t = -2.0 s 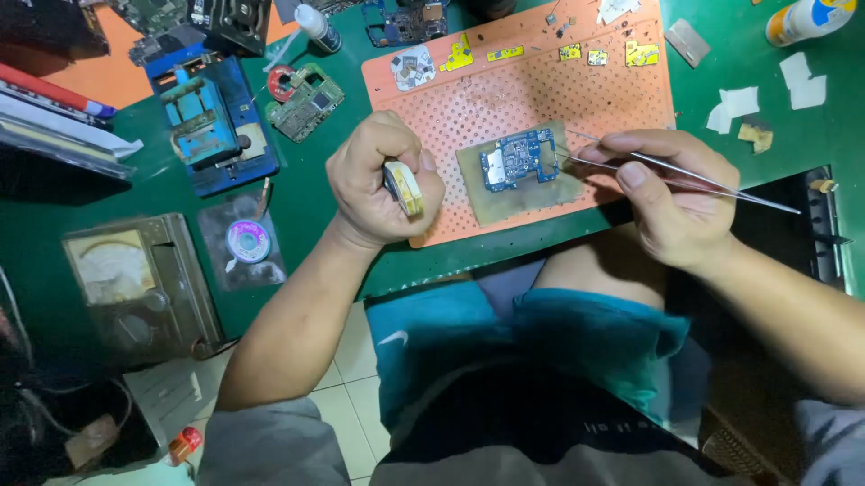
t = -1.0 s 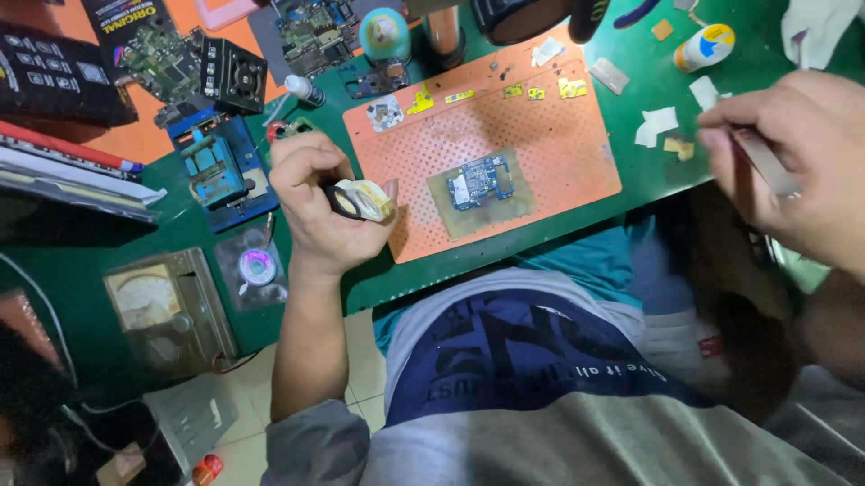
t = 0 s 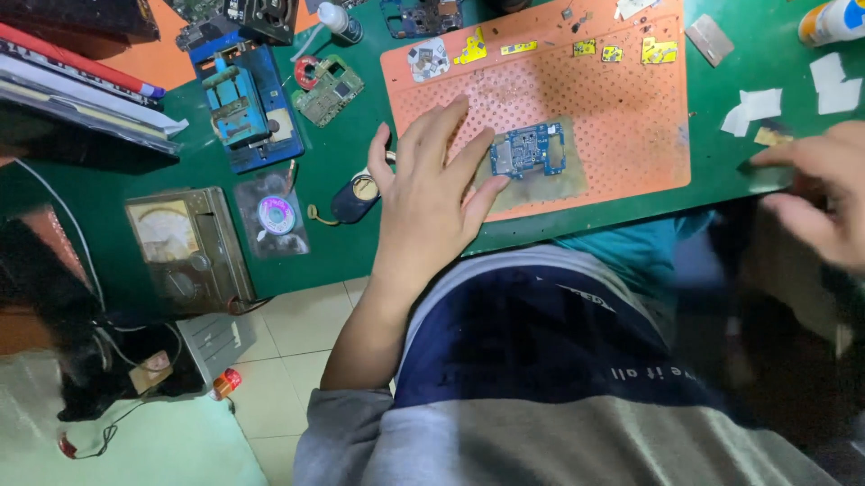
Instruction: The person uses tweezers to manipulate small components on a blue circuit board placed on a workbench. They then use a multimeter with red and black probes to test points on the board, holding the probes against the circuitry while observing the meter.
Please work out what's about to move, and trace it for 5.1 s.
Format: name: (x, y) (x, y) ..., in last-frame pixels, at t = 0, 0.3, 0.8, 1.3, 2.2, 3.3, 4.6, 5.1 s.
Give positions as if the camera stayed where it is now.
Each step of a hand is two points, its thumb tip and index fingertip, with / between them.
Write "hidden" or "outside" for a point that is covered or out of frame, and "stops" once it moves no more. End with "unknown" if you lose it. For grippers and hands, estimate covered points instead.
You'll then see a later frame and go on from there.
blue circuit board: (527, 150) (533, 158) (526, 145) (525, 176) stops
left hand: (507, 177)/(493, 140) (514, 179)/(502, 156) (519, 183)/(503, 155) (532, 232)/(503, 179) (501, 130)/(488, 138) (346, 171)/(370, 160) unknown
right hand: (771, 202)/(760, 160) (709, 251)/(706, 205) (644, 294)/(658, 270) (584, 276)/(587, 264) (576, 270)/(579, 264) (583, 255)/(586, 252) unknown

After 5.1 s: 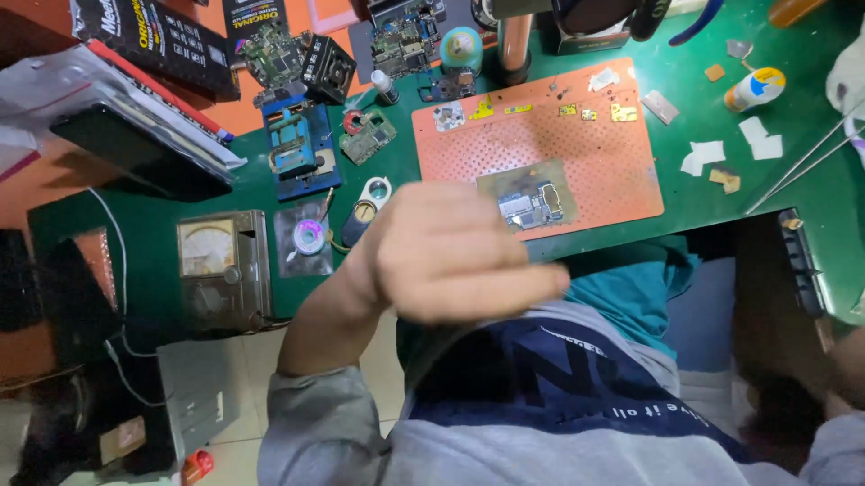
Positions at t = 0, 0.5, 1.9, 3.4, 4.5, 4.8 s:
long metal tweezers: (803, 162) (803, 162) (796, 184) (618, 167) (561, 94) (560, 95)
left hand: (548, 281)/(559, 274) (517, 232)/(508, 193) (486, 136)/(479, 134) (486, 114)/(478, 108) stops

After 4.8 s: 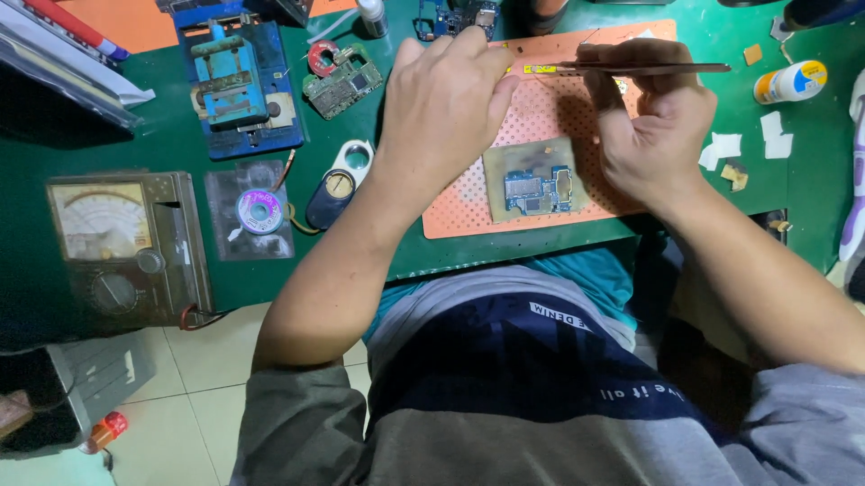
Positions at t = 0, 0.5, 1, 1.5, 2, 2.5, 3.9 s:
long metal tweezers: (632, 68) (666, 154) (655, 174) (657, 164) (623, 77) (639, 85) (629, 66)
left hand: (513, 80)/(508, 60) (524, 105)/(505, 118) (524, 119)/(506, 128) (519, 118)/(499, 130) (506, 120)/(489, 123) (507, 118)/(487, 125) (513, 136)/(494, 148)
right hand: (592, 71)/(608, 57) (628, 155)/(654, 142) (621, 172)/(636, 161) (625, 161)/(639, 154) (589, 71)/(594, 61) (595, 80)/(599, 65) (591, 65)/(608, 52)

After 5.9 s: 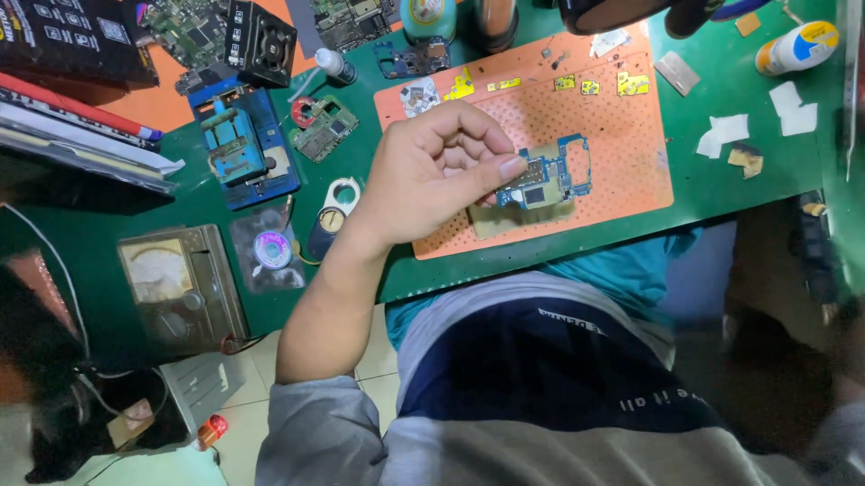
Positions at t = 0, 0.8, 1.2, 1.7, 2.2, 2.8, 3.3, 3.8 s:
left hand: (515, 168)/(499, 156) (519, 237)/(511, 136) (521, 229)/(509, 141) (522, 228)/(510, 145) (520, 225)/(505, 146) (524, 230)/(509, 148) stops
right hand: (811, 147)/(836, 110) (575, 217)/(615, 126) (572, 225)/(607, 121) (571, 226)/(612, 120) (576, 214)/(623, 119) (579, 220)/(616, 124) (583, 226)/(610, 124) (581, 229)/(609, 126)

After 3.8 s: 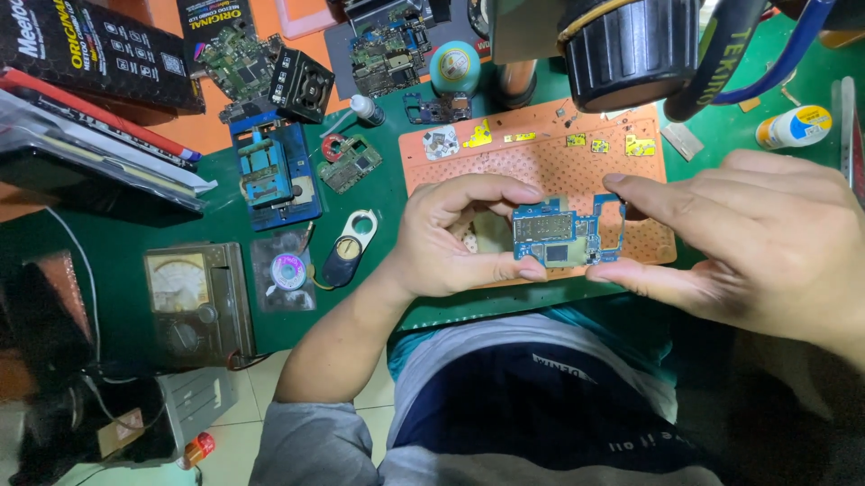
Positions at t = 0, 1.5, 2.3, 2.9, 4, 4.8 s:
left hand: (537, 275)/(528, 198) (538, 268)/(529, 196) (535, 273)/(528, 196) (539, 277)/(529, 200) (542, 245)/(540, 244) (522, 257)/(529, 261)
right hand: (588, 274)/(618, 182) (594, 294)/(630, 199) (591, 288)/(633, 200) (591, 276)/(629, 195) (598, 253)/(602, 224) (603, 233)/(615, 198)

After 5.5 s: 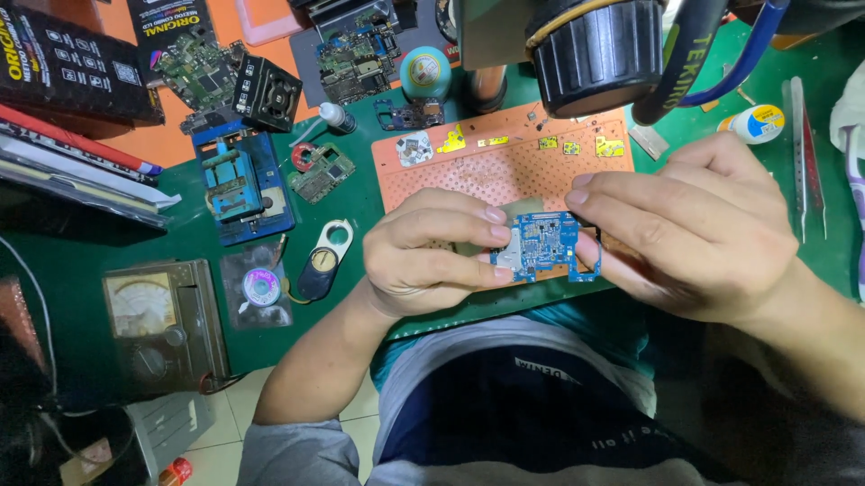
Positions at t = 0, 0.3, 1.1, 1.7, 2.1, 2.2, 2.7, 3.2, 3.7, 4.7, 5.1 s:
left hand: (502, 262)/(504, 270) (499, 260)/(505, 271) (502, 272)/(501, 267) (503, 273)/(501, 267) (520, 255)/(497, 225) (529, 265)/(498, 228) (530, 280)/(494, 215) (527, 283)/(491, 240) (526, 286)/(489, 244) (530, 293)/(494, 216) (532, 297)/(499, 230)
right hand: (576, 234)/(577, 202) (576, 235)/(579, 201) (552, 291)/(567, 202) (553, 286)/(573, 202) (563, 271)/(589, 205) (562, 272)/(589, 207) (556, 283)/(581, 208) (554, 280)/(581, 206) (563, 286)/(588, 197) stops

